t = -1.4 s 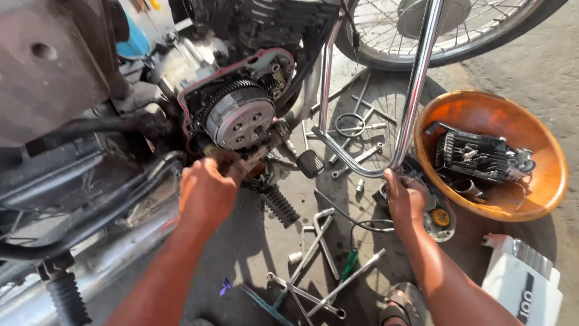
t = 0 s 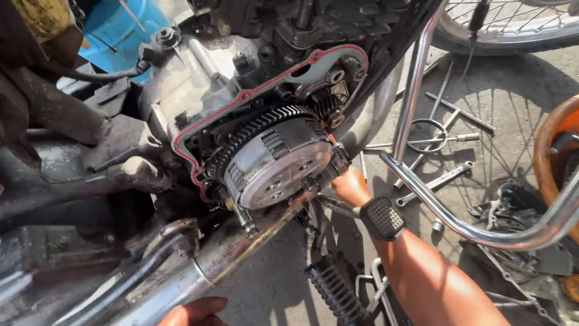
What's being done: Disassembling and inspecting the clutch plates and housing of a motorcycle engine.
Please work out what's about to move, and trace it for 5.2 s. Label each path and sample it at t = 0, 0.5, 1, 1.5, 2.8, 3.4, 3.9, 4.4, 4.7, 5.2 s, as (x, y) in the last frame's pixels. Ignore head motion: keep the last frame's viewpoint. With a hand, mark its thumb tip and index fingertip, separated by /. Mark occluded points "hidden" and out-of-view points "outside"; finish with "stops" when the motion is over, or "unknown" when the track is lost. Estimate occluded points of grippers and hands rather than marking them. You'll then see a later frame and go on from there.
left hand: (211, 321)/(218, 304) (219, 297)/(223, 283) (221, 284)/(221, 272) (275, 287)/(268, 266) (286, 290)/(278, 272) (290, 286)/(281, 263) (287, 281)/(280, 261) (282, 282)/(273, 257) (286, 289)/(275, 261) (285, 290)/(274, 265)
right hand: (335, 179)/(332, 172) (321, 175)/(325, 171) (321, 174)/(323, 171) (391, 203)/(388, 200) (337, 190)/(335, 197) (320, 191)/(329, 194) (316, 189)/(328, 195) (322, 192)/(319, 202) (320, 196)/(334, 205) (322, 199)/(337, 209)

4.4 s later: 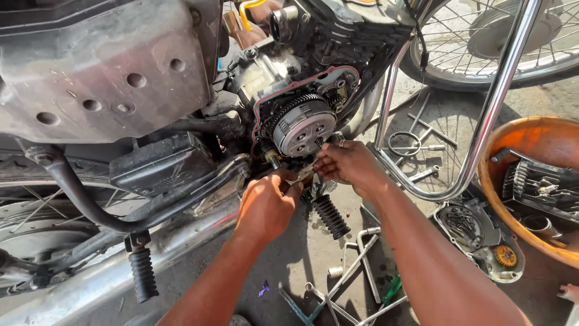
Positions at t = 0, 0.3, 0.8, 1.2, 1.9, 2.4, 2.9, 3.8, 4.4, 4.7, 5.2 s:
left hand: (298, 186)/(292, 180) (301, 187)/(294, 180) (300, 188)/(293, 182) (301, 188)/(294, 181) (302, 190)/(295, 185) (303, 190)/(297, 183) (289, 190)/(284, 181) (311, 156)/(262, 120) (319, 156)/(261, 116) (322, 158)/(263, 116) (327, 156)/(264, 114)
right hand: (323, 150)/(320, 158) (322, 153)/(330, 161) (322, 154)/(332, 165) (327, 151)/(324, 162) (324, 155)/(328, 159) (324, 153)/(323, 162) (290, 135)/(329, 134) (286, 136)/(326, 126) (287, 132)/(327, 136) (293, 145)/(326, 135) (295, 132)/(330, 138)

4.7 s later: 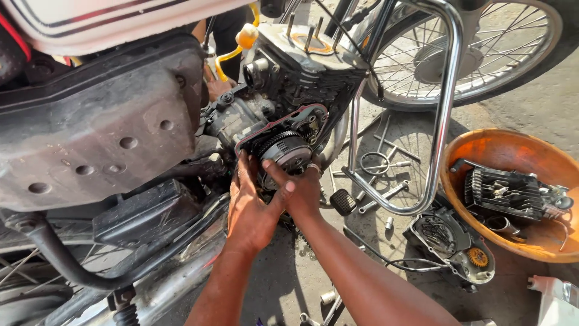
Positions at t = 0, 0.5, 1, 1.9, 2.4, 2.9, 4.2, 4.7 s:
left hand: (297, 189)/(238, 153) (301, 186)/(238, 151) (301, 186)/(235, 150) (294, 186)/(231, 149) (292, 185)/(230, 148) (271, 191)/(254, 175) (270, 205)/(263, 197) (277, 211)/(269, 201)
right hand: (269, 175)/(299, 162) (269, 164)/(303, 165) (278, 161)/(303, 158) (263, 169)/(302, 155) (267, 170)/(303, 157) (309, 172)/(299, 186) (300, 173)/(300, 177) (304, 177)/(297, 188)

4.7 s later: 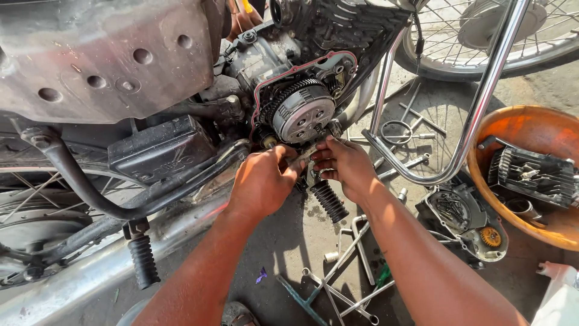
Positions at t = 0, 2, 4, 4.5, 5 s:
right hand: (329, 137)/(319, 149) (313, 138)/(309, 145) (315, 132)/(315, 140) (315, 133)/(319, 137) (322, 133)/(317, 143)

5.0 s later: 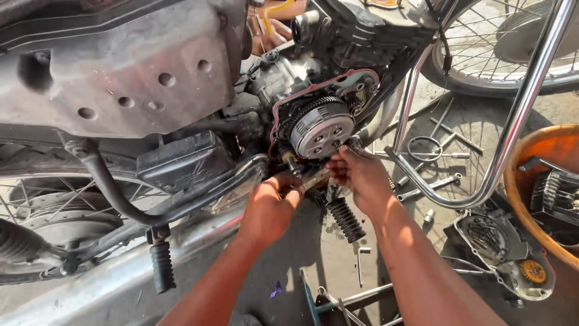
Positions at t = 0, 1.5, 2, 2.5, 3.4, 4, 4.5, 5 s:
left hand: (298, 193)/(299, 188) (328, 154)/(328, 157) (325, 154)/(326, 156) (325, 156)/(325, 158) (323, 161)/(325, 163) (328, 160)/(328, 163) (331, 163)/(332, 167) (331, 174)/(328, 176)
right hand: (342, 149)/(335, 158) (338, 148)/(344, 147) (342, 143)/(340, 149) (344, 145)/(340, 151) (348, 147)/(350, 143) (349, 157)/(350, 152) (446, 241)/(444, 240) (489, 231)/(492, 230)

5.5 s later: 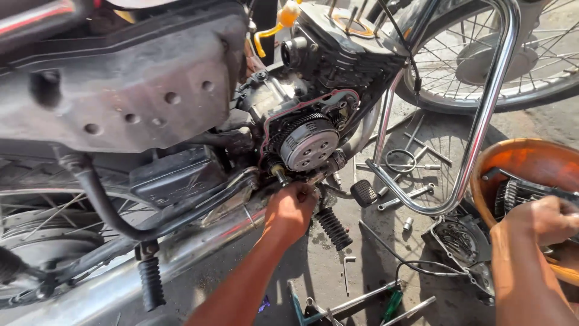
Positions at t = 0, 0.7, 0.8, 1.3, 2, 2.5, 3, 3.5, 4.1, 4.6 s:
round metal clutch plate pack: (310, 146) (308, 146) (307, 147) (307, 148) (309, 147) (308, 149) (311, 155) (345, 180) (389, 178) (529, 181)
left hand: (317, 194)/(312, 195) (302, 172)/(274, 160) (306, 176)/(275, 162) (316, 178)/(271, 160) (316, 180)/(271, 157) (310, 183)/(272, 158) (314, 190)/(276, 165) (351, 214)/(302, 174) (370, 233)/(344, 182) (383, 228)/(380, 183)
right hand: (551, 203)/(557, 198) (335, 153)/(339, 134) (332, 153)/(338, 134) (330, 152)/(330, 135) (331, 155)/(331, 137) (333, 152)/(333, 140) (338, 160)/(340, 146) (384, 169)/(362, 163) (419, 172)/(421, 151) (563, 179)/(550, 156)

